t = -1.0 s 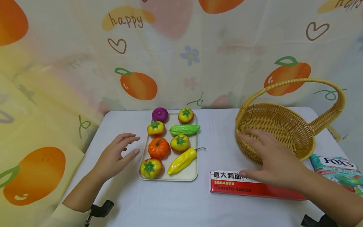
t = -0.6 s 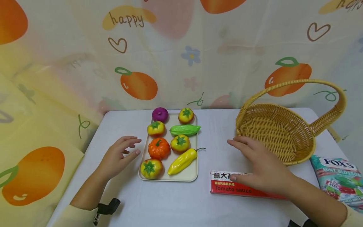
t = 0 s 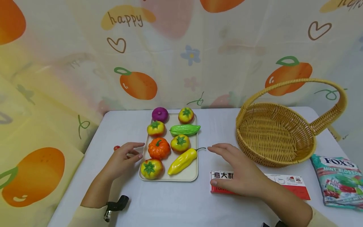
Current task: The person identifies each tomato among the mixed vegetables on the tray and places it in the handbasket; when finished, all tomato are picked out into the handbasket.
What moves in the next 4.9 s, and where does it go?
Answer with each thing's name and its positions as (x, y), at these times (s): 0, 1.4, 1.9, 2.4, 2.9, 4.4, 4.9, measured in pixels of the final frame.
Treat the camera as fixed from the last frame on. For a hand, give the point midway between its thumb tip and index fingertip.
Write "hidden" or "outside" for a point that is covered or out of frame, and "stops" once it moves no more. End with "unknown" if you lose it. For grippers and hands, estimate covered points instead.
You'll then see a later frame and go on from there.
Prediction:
right hand: (205, 164) (161, 172) (155, 170) (151, 168) (147, 167) stops

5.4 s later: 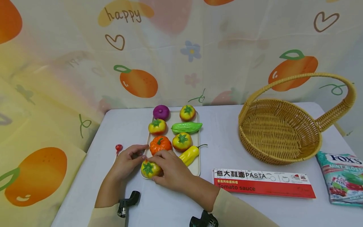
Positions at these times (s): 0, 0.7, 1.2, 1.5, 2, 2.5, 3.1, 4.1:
yellow-red tomato with green stem: (151, 169) (150, 169) (152, 168) (156, 167) (165, 165) (182, 163) (198, 158) (228, 150)
right hand: (148, 169) (146, 169) (149, 168) (152, 167) (162, 165) (178, 164) (195, 158) (224, 150)

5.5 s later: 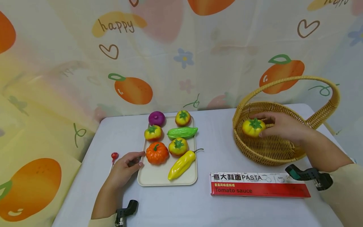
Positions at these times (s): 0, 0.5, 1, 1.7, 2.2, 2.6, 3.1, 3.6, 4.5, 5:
yellow-red tomato with green stem: (254, 127) (254, 123) (252, 124) (250, 122) stops
right hand: (250, 126) (250, 121) (247, 122) (246, 120) (245, 120) (245, 119) (247, 113) (253, 110) (245, 122) (238, 133)

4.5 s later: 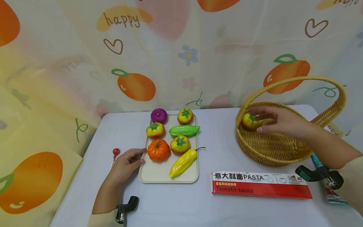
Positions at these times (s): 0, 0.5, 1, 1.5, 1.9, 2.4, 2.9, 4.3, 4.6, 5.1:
right hand: (249, 121) (241, 132) (230, 139) (219, 140) (211, 139) (203, 137) (194, 137) (178, 142) stops

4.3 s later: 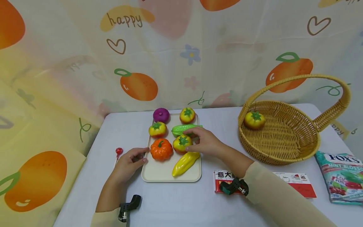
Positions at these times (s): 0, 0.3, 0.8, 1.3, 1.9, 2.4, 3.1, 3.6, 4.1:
yellow-red tomato with green stem: (182, 144) (182, 144) (183, 144) (182, 144) (182, 144) (182, 143) (183, 139) (185, 140) (194, 143)
right hand: (180, 141) (180, 141) (180, 141) (179, 141) (179, 141) (179, 141) (181, 137) (183, 137) (191, 140)

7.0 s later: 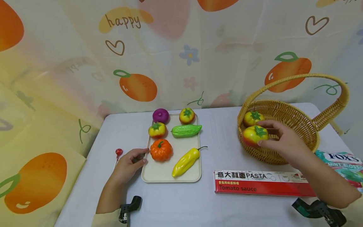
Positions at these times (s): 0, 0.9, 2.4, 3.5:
yellow-red tomato with green stem: (255, 136) (270, 126) (277, 119) (275, 122)
right hand: (252, 132) (269, 122) (275, 113) (278, 114)

